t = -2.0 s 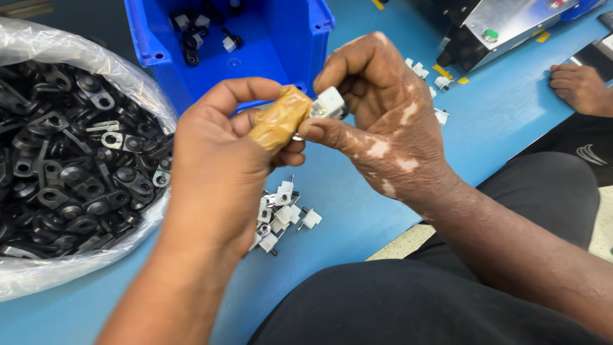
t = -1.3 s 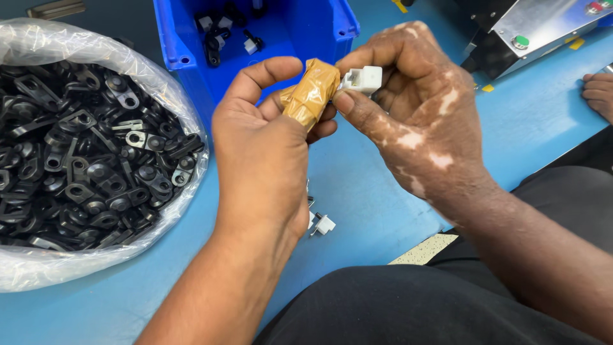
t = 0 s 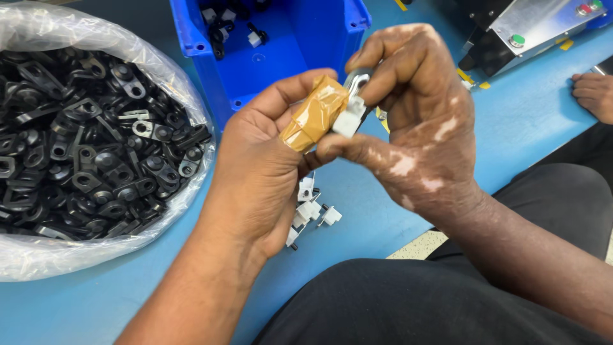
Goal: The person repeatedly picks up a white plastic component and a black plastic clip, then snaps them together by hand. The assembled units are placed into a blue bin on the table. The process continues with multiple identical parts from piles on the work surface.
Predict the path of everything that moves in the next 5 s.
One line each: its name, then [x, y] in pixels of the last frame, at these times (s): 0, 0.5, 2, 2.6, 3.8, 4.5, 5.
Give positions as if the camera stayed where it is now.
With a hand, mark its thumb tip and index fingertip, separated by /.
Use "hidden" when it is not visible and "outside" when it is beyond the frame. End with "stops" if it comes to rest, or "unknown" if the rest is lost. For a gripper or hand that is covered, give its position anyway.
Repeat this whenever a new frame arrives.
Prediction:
white plastic switch component: [349, 118] [308, 159] hidden hidden hidden hidden hidden
black oval clip: [353, 84] [291, 149] hidden hidden hidden hidden hidden
white plastic switch component: hidden hidden [303, 190] [303, 190] [305, 186] [251, 192] [210, 227]
black oval clip: hidden hidden [241, 182] [248, 171] [133, 214] [269, 226] [203, 278]
left hand: [332, 120]/[327, 83] [286, 168]/[274, 128] [209, 194]/[222, 164] [238, 190]/[248, 175] [157, 227]/[130, 192] [255, 220]/[259, 210] [173, 267]/[191, 241]
right hand: [322, 152]/[366, 94] [296, 163]/[296, 118] [315, 190]/[296, 185] [317, 187]/[298, 181] [319, 186]/[300, 167] [268, 202]/[250, 185] [210, 256]/[196, 226]

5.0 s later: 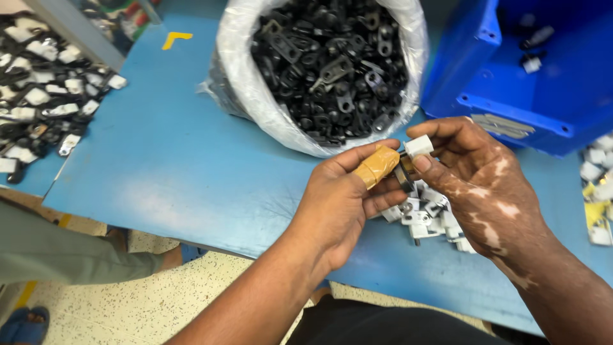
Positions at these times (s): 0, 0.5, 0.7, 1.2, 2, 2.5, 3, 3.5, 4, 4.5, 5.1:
white plastic switch component: [419, 147] [384, 141] [378, 151] [359, 171] [362, 171] [358, 172] [348, 189] [344, 188] [385, 142] [375, 153] [376, 156]
black oval clip: [403, 174] [356, 167] [335, 177] [313, 210] [317, 212] [317, 213] [318, 212] [316, 214] [317, 214] stops
left hand: [386, 155]/[398, 149] [340, 154]/[351, 139] [323, 167]/[332, 154] [296, 213]/[308, 184] [299, 217]/[314, 186] [301, 216]/[313, 187] [301, 217]/[315, 187] [306, 213]/[314, 189] [303, 216]/[316, 189] [305, 217]/[317, 190] [307, 217]/[319, 193]
right hand: [413, 164]/[411, 140] [381, 159]/[381, 133] [375, 170]/[373, 145] [358, 188]/[356, 169] [361, 189]/[360, 169] [356, 187]/[355, 169] [347, 205]/[342, 187] [342, 203]/[337, 187] [373, 155]/[380, 132] [367, 166]/[372, 152] [368, 167]/[373, 154]

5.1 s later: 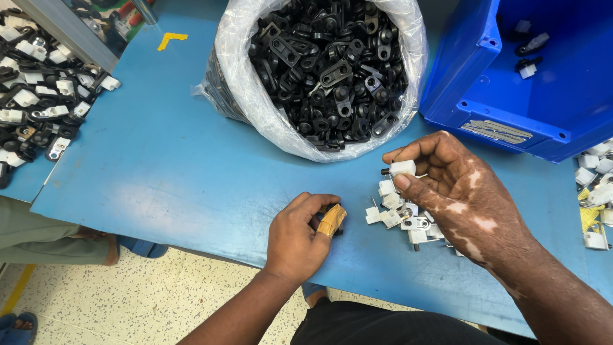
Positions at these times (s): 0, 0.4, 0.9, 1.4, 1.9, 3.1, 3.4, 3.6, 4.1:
white plastic switch component: [402, 169] [402, 170] [402, 171] [444, 160] outside outside outside outside outside
black oval clip: [338, 227] [338, 227] [337, 228] [344, 211] [560, 148] outside outside outside outside
left hand: [324, 226]/[337, 202] [323, 226]/[336, 202] [324, 224]/[336, 201] [344, 198]/[342, 178] [543, 123]/[558, 120] [577, 133]/outside outside outside outside
right hand: [395, 180]/[399, 167] [396, 180]/[398, 167] [396, 182]/[398, 169] [433, 172]/[436, 154] outside outside outside outside outside

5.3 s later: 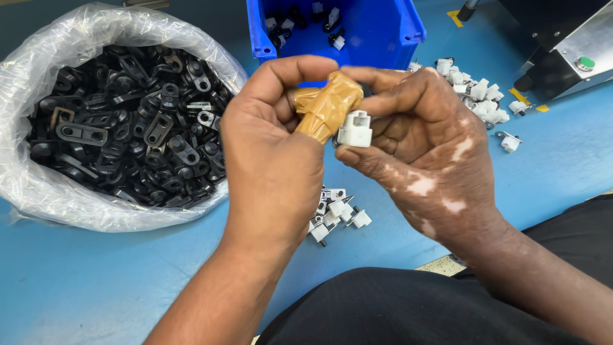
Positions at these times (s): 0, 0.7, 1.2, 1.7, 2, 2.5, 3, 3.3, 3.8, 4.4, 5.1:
black oval clip: [337, 137] [353, 110] hidden hidden hidden hidden hidden hidden hidden hidden hidden
white plastic switch component: hidden hidden [332, 189] [342, 180] [344, 144] [361, 121] [364, 105] [364, 83] [388, 95] [407, 98] [435, 91]
black oval clip: hidden hidden hidden [292, 166] [322, 161] [327, 131] [358, 137] [349, 102] [367, 120] [373, 137] [411, 101]
left hand: [339, 101]/[329, 63] [337, 131]/[330, 103] [199, 111]/[212, 90] [283, 168]/[290, 142] [307, 155]/[316, 141] [314, 137]/[336, 135] [333, 122]/[346, 98] [350, 116]/[346, 54] [357, 112]/[348, 91] [366, 105]/[352, 73] [375, 95]/[364, 63]
right hand: [355, 149]/[373, 105] [335, 149]/[361, 104] [350, 147]/[351, 127] [346, 183]/[348, 180] [346, 162]/[341, 137] [358, 138]/[366, 119] [369, 122]/[364, 98] [367, 106]/[370, 77] [380, 129]/[402, 82] [389, 119]/[428, 64] [400, 122]/[449, 74]

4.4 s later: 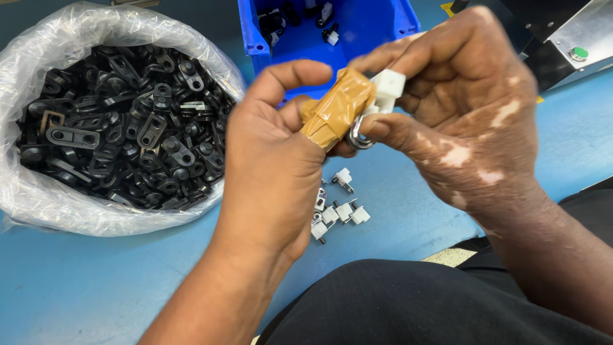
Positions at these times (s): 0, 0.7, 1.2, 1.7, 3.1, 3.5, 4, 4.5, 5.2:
white plastic switch component: [385, 91] [412, 83] [417, 73] [362, 111] [388, 113] [379, 80] hidden hidden hidden
black oval clip: [356, 132] [393, 94] [369, 85] [343, 123] [378, 93] [367, 79] hidden hidden hidden
white plastic switch component: [343, 177] [343, 177] [343, 177] [343, 177] [343, 177] [343, 177] [341, 169] [336, 116] [335, 128]
black oval clip: [151, 131] [151, 131] [151, 131] [151, 131] [151, 131] [151, 131] [152, 126] [307, 158] [311, 133]
left hand: [348, 100]/[333, 68] [357, 89]/[345, 57] [341, 98]/[329, 64] [336, 94]/[322, 66] [346, 115]/[345, 100] [284, 163]/[276, 146] [160, 136]/[160, 117] [288, 136]/[296, 141] [300, 136]/[317, 137]
right hand: [370, 113]/[407, 55] [382, 116]/[430, 65] [380, 100]/[392, 71] [356, 125]/[369, 95] [367, 151]/[403, 88] [363, 124]/[380, 90] [337, 178]/[339, 161] [338, 134]/[338, 114] [346, 144]/[336, 118]

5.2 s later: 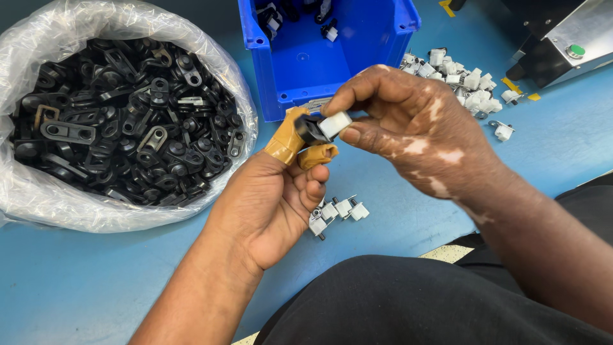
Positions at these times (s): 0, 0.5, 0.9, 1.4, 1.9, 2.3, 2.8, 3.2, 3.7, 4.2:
white plastic switch component: [335, 125] [333, 95] [333, 83] [368, 89] [382, 81] [408, 78] [394, 72] [381, 87] [357, 110] [343, 152]
left hand: [299, 133]/[316, 134] [321, 131]/[312, 91] [301, 130]/[302, 81] [327, 97]/[328, 75] [335, 98]/[326, 78] [336, 94]/[321, 76] [330, 101]/[317, 56] [339, 79]/[325, 40] [339, 76]/[337, 49] [282, 102]/[298, 99]
right hand: [346, 141]/[335, 115] [340, 109]/[339, 89] [350, 106]/[349, 72] [361, 109]/[387, 64] [365, 97]/[399, 47] [361, 96]/[376, 82] [363, 90]/[372, 59] [366, 120]/[395, 69] [333, 152]/[375, 90] [337, 171]/[334, 128]

